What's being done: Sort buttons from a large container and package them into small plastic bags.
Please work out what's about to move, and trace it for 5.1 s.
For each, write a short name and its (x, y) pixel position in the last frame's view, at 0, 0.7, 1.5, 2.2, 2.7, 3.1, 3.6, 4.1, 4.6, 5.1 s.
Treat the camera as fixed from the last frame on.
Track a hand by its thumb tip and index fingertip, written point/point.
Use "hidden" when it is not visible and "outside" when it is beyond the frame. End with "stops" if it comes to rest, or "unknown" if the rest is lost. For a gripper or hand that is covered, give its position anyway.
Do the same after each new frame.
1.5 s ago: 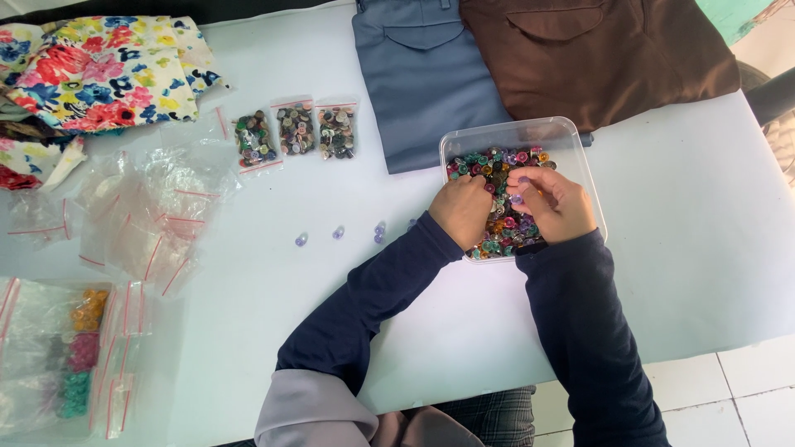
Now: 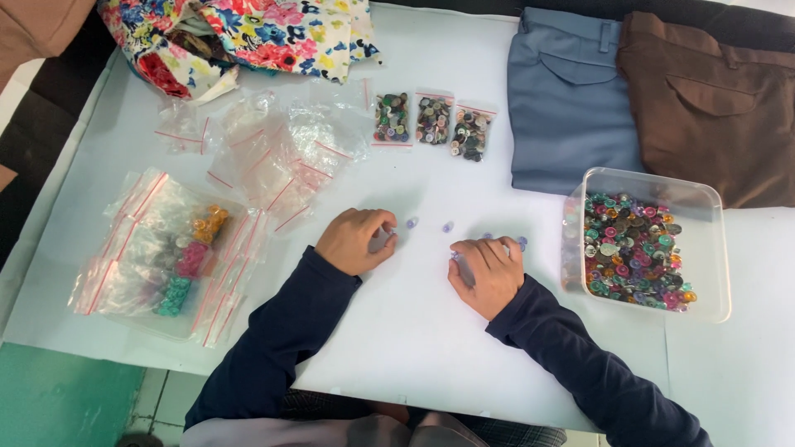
left hand: (394, 236)/(393, 225) (414, 242)/(412, 231) (586, 273)/(597, 260) (572, 248)/(566, 243) (627, 237)/(636, 232) (619, 233)/(634, 225) (618, 232)/(638, 210) (640, 238)/(650, 234) (617, 256)/(624, 240) (623, 263)/(631, 247)
right hand: (453, 259)/(451, 247) (449, 246)/(454, 239) (597, 284)/(605, 248) (569, 273)/(582, 264) (652, 239)/(654, 220) (674, 244)/(662, 216) (691, 231)/(673, 215) (693, 232)/(674, 217) (642, 267)/(635, 254) (627, 266)/(626, 258)

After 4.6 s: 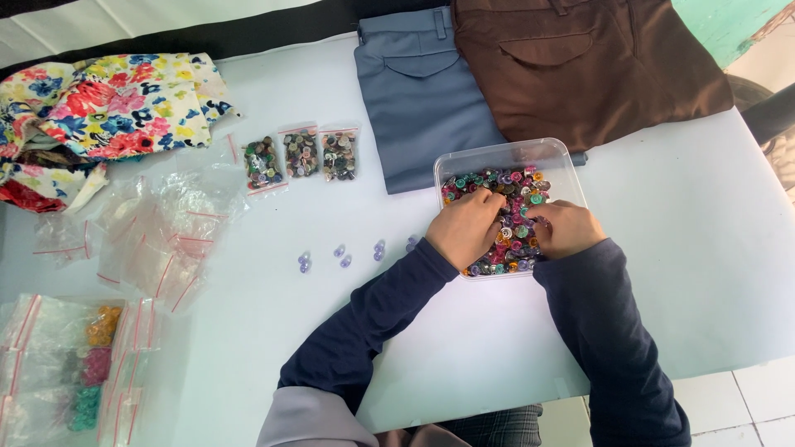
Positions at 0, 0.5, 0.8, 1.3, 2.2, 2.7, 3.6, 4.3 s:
purple button: hidden hidden hidden (440, 257) (254, 278) (253, 271) hidden hidden
left hand: (497, 224)/(499, 207) (500, 230)/(505, 213) (499, 225)/(500, 218) (441, 257)/(437, 251) (261, 281)/(251, 276) (258, 282)/(245, 260) (246, 277)/(229, 262) (219, 289)/(226, 288)
right hand: (536, 223)/(528, 213) (516, 228)/(517, 221) (509, 221)/(505, 215) (453, 262)/(449, 261) (262, 287)/(256, 287) (259, 271)/(239, 258) (236, 289)/(214, 270) (246, 286)/(245, 281)

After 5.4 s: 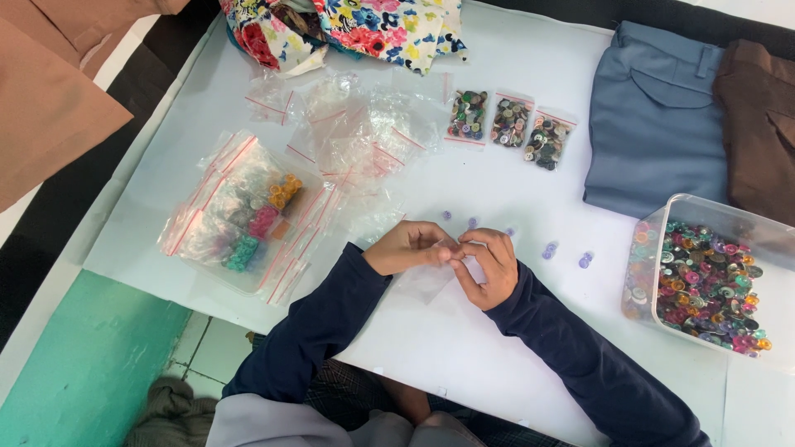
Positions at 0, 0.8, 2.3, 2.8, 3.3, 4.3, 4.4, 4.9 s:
small clear zip bag: (431, 271) (418, 234) (430, 266) (418, 226) (425, 232) (474, 254) (456, 241) (441, 234)
purple button: (472, 223) hidden (449, 261) hidden hidden hidden hidden hidden
left hand: (454, 255)/(455, 249) (408, 196)/(447, 214) (446, 236)/(457, 272) (397, 189)/(442, 194) (408, 196)/(450, 206) (479, 218)/(512, 241) (462, 209)/(490, 231) (437, 194)/(478, 213)
right hand: (454, 257)/(455, 256) (458, 244)/(453, 219) (456, 258)/(456, 254) (473, 237)/(462, 229) (475, 234)/(465, 233) (533, 228)/(522, 221) (517, 237)/(513, 223) (491, 250)/(481, 241)

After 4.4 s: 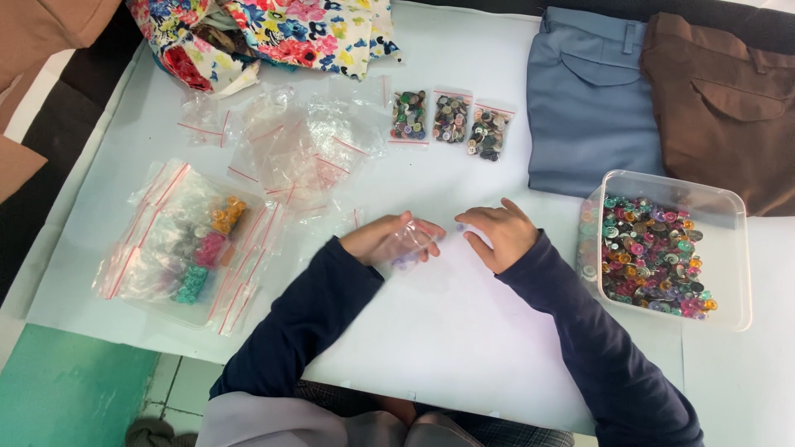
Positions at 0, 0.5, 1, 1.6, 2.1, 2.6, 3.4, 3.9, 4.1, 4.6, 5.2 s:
small clear zip bag: (406, 245) (390, 239) (424, 270) (415, 253) (422, 264) (421, 271) (421, 268) (421, 270) (423, 255) (417, 241) (441, 219)
purple button pair: (500, 240) (500, 240) (500, 240) (500, 240) hidden hidden (482, 233) hidden hidden hidden hidden
purple button pair: (533, 246) (533, 246) hidden hidden (481, 232) hidden hidden hidden hidden hidden hidden
left hand: (406, 212)/(440, 230) (381, 200)/(425, 213) (425, 235)/(462, 253) (407, 205)/(451, 226) (423, 219)/(462, 245) (427, 232)/(461, 259) (426, 228)/(460, 255) (429, 231)/(460, 254) (415, 221)/(453, 237) (390, 207)/(438, 203) (436, 233)/(439, 227)
right hand: (466, 232)/(460, 219) (446, 247)/(435, 240) (462, 239)/(456, 219) (513, 246)/(505, 222) (477, 235)/(476, 233) (452, 249)/(449, 240) (477, 236)/(477, 233) (449, 251)/(442, 237) (447, 238)/(444, 217) (427, 249)/(425, 244) (447, 226)/(445, 225)

